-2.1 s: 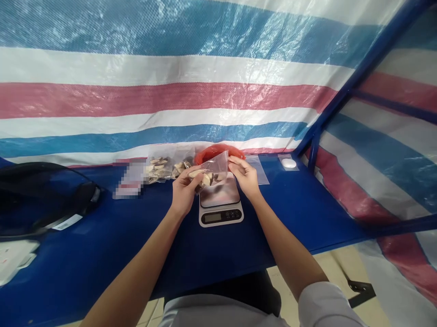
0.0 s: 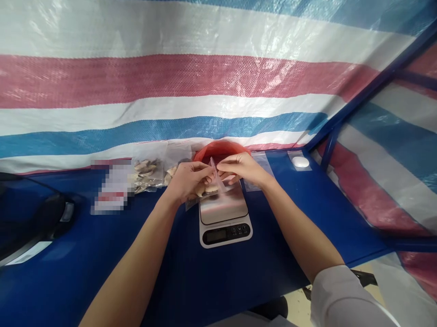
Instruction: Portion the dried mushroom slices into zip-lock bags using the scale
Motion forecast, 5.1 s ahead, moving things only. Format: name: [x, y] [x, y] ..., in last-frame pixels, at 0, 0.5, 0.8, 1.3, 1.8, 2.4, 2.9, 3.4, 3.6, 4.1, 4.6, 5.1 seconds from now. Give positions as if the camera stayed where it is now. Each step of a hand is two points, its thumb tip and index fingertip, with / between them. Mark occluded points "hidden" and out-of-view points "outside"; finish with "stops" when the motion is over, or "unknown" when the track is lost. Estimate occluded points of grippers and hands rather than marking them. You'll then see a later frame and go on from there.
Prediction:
left hand: [219, 169]/[215, 175] [222, 170]/[218, 175] [222, 172]/[218, 177] [210, 173]/[209, 178] [217, 166]/[212, 179] [210, 173]/[208, 179] [205, 172]/[202, 174] [210, 171]/[208, 176] [202, 173]/[200, 175] [226, 188]/[217, 152] [220, 180]/[212, 154] [219, 181]/[213, 159]
right hand: [215, 166]/[215, 169] [216, 174]/[217, 177] [217, 175]/[218, 177] [224, 171]/[225, 173] [217, 176]/[216, 177] [223, 175]/[223, 177] [232, 171]/[229, 173] [227, 174]/[223, 173] [229, 174]/[228, 174] [224, 170]/[224, 173] [216, 168]/[213, 170] unknown

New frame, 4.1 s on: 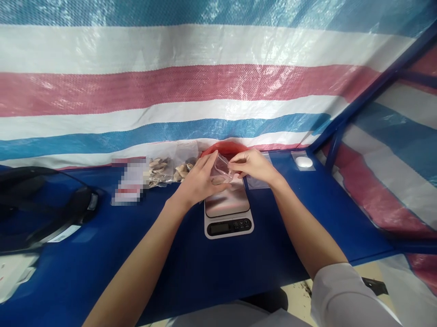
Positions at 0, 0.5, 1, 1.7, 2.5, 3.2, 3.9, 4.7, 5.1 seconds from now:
clear zip-lock bag: [218, 174] [215, 175] [213, 175] [223, 167] [222, 150] [214, 147] [218, 149] [221, 149] [221, 147]
left hand: [229, 185]/[221, 151] [223, 177]/[216, 153] [223, 178]/[217, 158] [225, 169]/[222, 162] unknown
right hand: [227, 168]/[227, 170] [220, 165]/[217, 167] unknown

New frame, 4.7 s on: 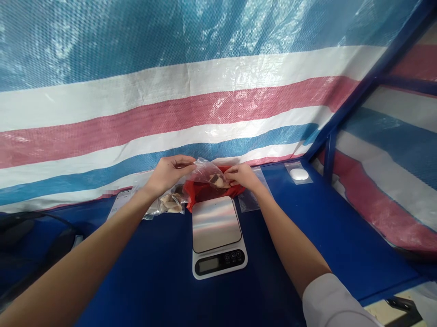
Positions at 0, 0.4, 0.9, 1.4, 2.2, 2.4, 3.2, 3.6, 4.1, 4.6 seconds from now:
clear zip-lock bag: [208, 174] [208, 172] [205, 173] [202, 172] [200, 172] [199, 172] [205, 195] [211, 205] [213, 212] [232, 195]
left hand: [199, 167]/[196, 164] [193, 164]/[191, 167] [192, 164]/[190, 168] [188, 161]/[188, 164] [188, 164]/[185, 167] [186, 164]/[181, 173] [185, 194]/[188, 196] [187, 199]/[190, 200] [195, 206]/[196, 199] [228, 197]/[227, 196]
right hand: [226, 178]/[224, 179] [224, 176]/[223, 178] [220, 178]/[219, 181] [220, 179]/[219, 181] [216, 176]/[215, 176] [216, 175]/[216, 176] [225, 193]/[226, 190] [228, 199]/[230, 196] [230, 201]/[232, 194] [255, 190]/[254, 182]

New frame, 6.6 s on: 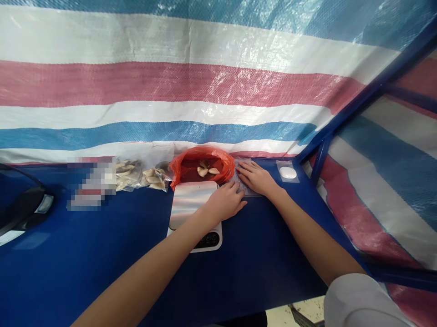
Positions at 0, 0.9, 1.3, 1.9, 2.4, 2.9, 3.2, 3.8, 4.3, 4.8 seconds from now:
zip-lock bag of mushroom slices: [156, 173] [156, 173] [156, 173] [156, 173] [156, 173] [156, 173] [156, 173] [150, 166] [157, 179] [175, 189]
left hand: [245, 202]/[242, 193] [185, 198]/[189, 188] [162, 213]/[167, 199] [165, 211]/[167, 194] [158, 210]/[161, 196] [162, 182]/[169, 165] [165, 179]/[171, 164] [158, 173]/[157, 156] [160, 199]/[153, 174] [155, 196]/[158, 190]
right hand: [240, 174]/[235, 169] [230, 204]/[227, 196] [226, 209]/[223, 197] [226, 208]/[222, 197] [226, 206]/[222, 197] [227, 203]/[221, 195] [226, 204]/[222, 195] [227, 202]/[221, 194] [212, 200]/[202, 189] [199, 187]/[202, 177]

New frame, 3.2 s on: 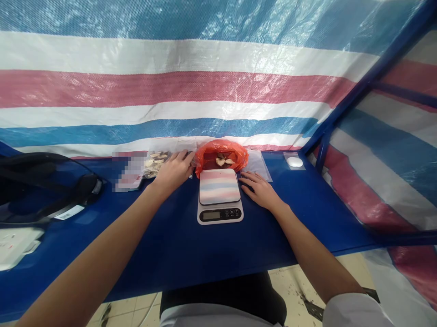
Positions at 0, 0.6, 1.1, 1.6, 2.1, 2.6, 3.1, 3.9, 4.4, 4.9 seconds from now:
zip-lock bag of mushroom slices: [183, 159] [180, 153] [195, 156] [203, 170] [206, 174] [206, 176] [201, 175] [205, 176] [204, 177] [205, 172]
left hand: [192, 165]/[195, 154] [188, 158]/[187, 145] [201, 169]/[193, 153] [190, 173]/[191, 170] [189, 174]/[181, 167] [212, 165]/[211, 173] [212, 158]/[209, 165] [217, 162]/[213, 167] [216, 164]/[211, 170] [212, 158]/[208, 169]
right hand: [243, 187]/[237, 180] [244, 184]/[238, 179] [235, 177]/[226, 169] [223, 167]/[223, 161] [223, 170]/[224, 167] [212, 168]/[211, 165] [209, 165]/[208, 165] [219, 167]/[219, 172] [219, 164]/[220, 169] [217, 164]/[216, 168]

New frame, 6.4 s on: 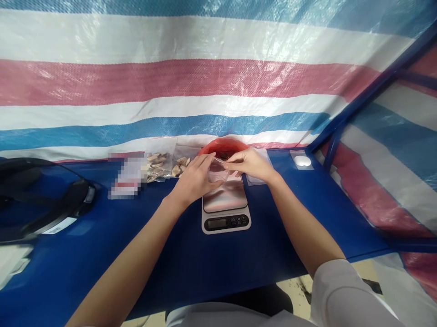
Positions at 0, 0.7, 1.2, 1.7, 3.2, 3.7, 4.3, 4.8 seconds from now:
zip-lock bag of mushroom slices: [216, 173] [212, 176] [213, 170] [216, 158] [212, 144] [213, 145] [212, 141] [210, 144]
left hand: [223, 180]/[218, 154] [220, 176]/[214, 154] [222, 176]/[216, 161] [214, 172]/[208, 164] [209, 141]/[201, 124] [203, 132]/[201, 127] [199, 128]/[198, 131] [198, 134]/[197, 135]

